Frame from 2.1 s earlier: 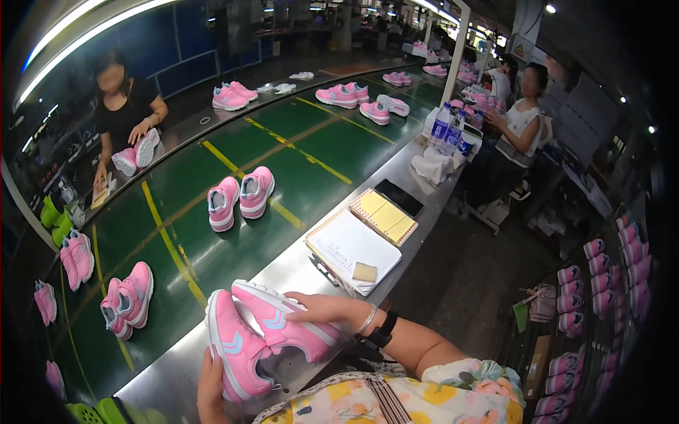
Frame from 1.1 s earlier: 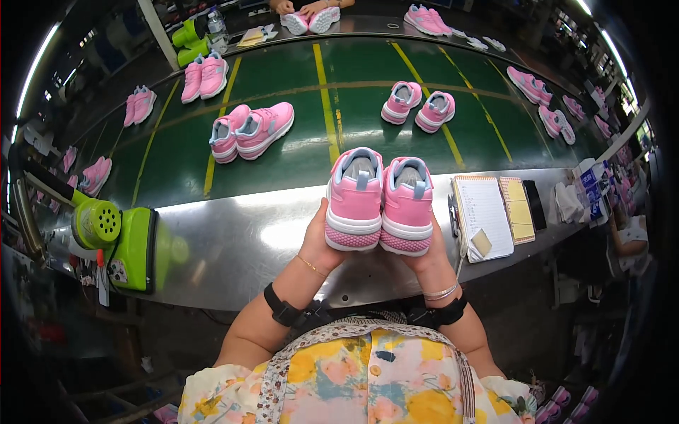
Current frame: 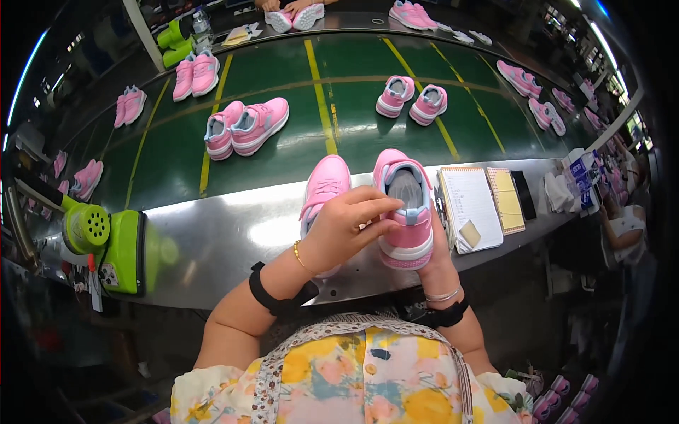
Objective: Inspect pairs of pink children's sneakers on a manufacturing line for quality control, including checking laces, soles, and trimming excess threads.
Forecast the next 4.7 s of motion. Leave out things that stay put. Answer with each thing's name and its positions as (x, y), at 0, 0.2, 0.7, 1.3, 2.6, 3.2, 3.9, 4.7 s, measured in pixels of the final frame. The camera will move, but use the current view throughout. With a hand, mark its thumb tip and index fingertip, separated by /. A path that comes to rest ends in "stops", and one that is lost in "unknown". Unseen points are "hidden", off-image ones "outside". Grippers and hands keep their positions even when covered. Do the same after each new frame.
pink children's sneaker: (404, 209) (403, 213) (396, 216) hidden (371, 230) (359, 237) (348, 238) (339, 240)
left hand: (392, 226)/(400, 200) (383, 224)/(394, 210) (363, 213)/(377, 204) (348, 222)/(357, 208) (303, 238)/(306, 215) (328, 249)/(336, 237) (307, 249)/(319, 240) (293, 251)/(306, 246)

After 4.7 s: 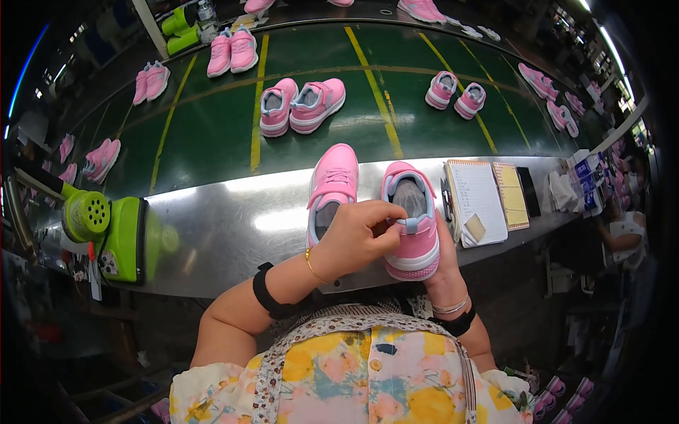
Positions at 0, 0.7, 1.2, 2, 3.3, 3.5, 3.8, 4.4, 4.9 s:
pink children's sneaker: (333, 191) (333, 191) (333, 191) (333, 191) (261, 186) (259, 186) (256, 186) (252, 187) (248, 187)
pink children's sneaker: (410, 219) (402, 221) (395, 223) (407, 221) (391, 196) (388, 197) (384, 197) (378, 197) (371, 204)
left hand: (391, 226)/(402, 221) (380, 231)/(392, 223) (371, 233)/(386, 226) (254, 179)/(262, 171) (256, 208)/(256, 189) (252, 209)/(255, 191) (250, 208)/(252, 192) (243, 208)/(247, 191) (236, 211)/(241, 192)
right hand: (436, 210)/(405, 202) (423, 211)/(393, 209) (421, 214)/(387, 209) (430, 216)/(397, 213) (399, 211)/(393, 199) (394, 212)/(390, 201) (391, 213)/(384, 202) (384, 214)/(378, 203) (373, 220)/(370, 206)

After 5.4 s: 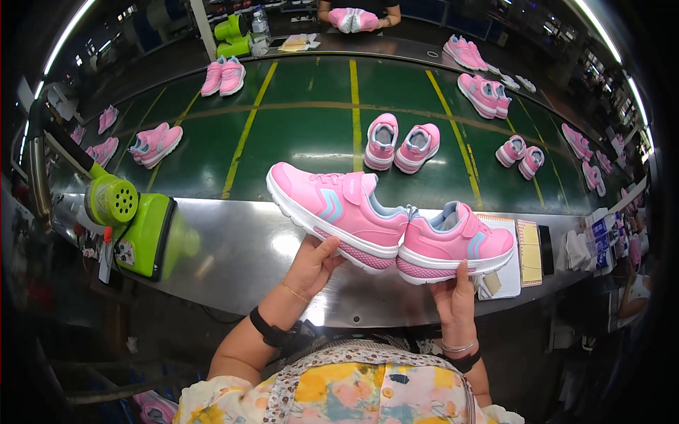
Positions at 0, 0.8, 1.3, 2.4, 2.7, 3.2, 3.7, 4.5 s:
pink children's sneaker: (335, 214) (356, 242) (411, 226) (449, 144) (466, 133) stops
pink children's sneaker: (455, 245) (397, 230) (463, 193) (482, 144) (486, 137) (494, 141) stops
pink children's sneaker: (510, 151) (510, 151) (510, 151) (510, 151) (510, 151) (519, 156) (526, 160) (361, 249)
pink children's sneaker: (532, 162) (532, 162) (532, 162) (532, 162) (532, 162) (540, 158) (547, 166) (392, 234)
pair of pink children's sneakers: (400, 145) (400, 145) (400, 145) (400, 145) (400, 145) (400, 145) (404, 143) (153, 238)
left hand: (335, 236)/(336, 218) (335, 290)/(334, 254) (308, 290)/(308, 277) (286, 286)/(286, 281) (278, 285)/(277, 280) (335, 217)/(340, 205) (419, 172)/(409, 157) (182, 249)/(168, 235)
right hand: (466, 260)/(453, 248) (379, 301)/(382, 278) (471, 253)/(458, 227) (468, 180)/(479, 160) (493, 158)/(502, 145) (520, 171)/(528, 161) (527, 182)/(537, 171) (392, 289)/(404, 257)

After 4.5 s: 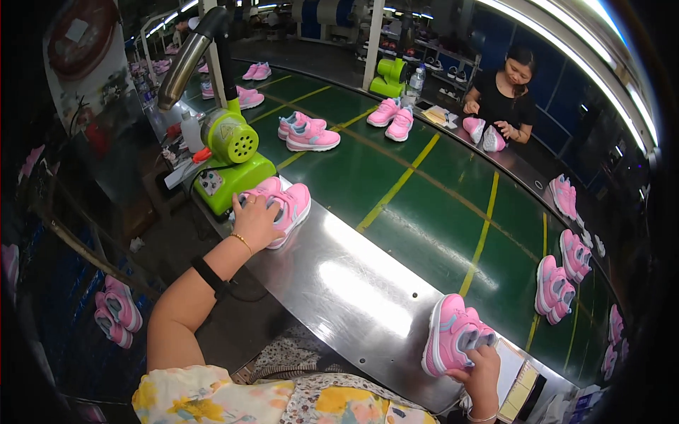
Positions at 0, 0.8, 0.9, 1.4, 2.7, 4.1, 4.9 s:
pink children's sneaker: (445, 335) (389, 300) (387, 294) (392, 294) (394, 283) (384, 278) (363, 289)
pink children's sneaker: (474, 335) (418, 317) (427, 319) (429, 320) (425, 310) (423, 305) (403, 316)
pair of pink children's sneakers: (273, 210) (290, 209) stops
left hand: (287, 238)/(281, 216) (375, 305)/(380, 288) (369, 302)/(379, 287) (370, 300)/(384, 293) (370, 306)/(380, 271) (353, 302)/(377, 278) (361, 275)/(368, 271)
right hand: (445, 377)/(468, 356) (420, 335)/(432, 322) (425, 338)/(435, 325) (437, 336)/(427, 323) (407, 337)/(439, 317) (400, 342)/(426, 320) (419, 326)/(423, 313)

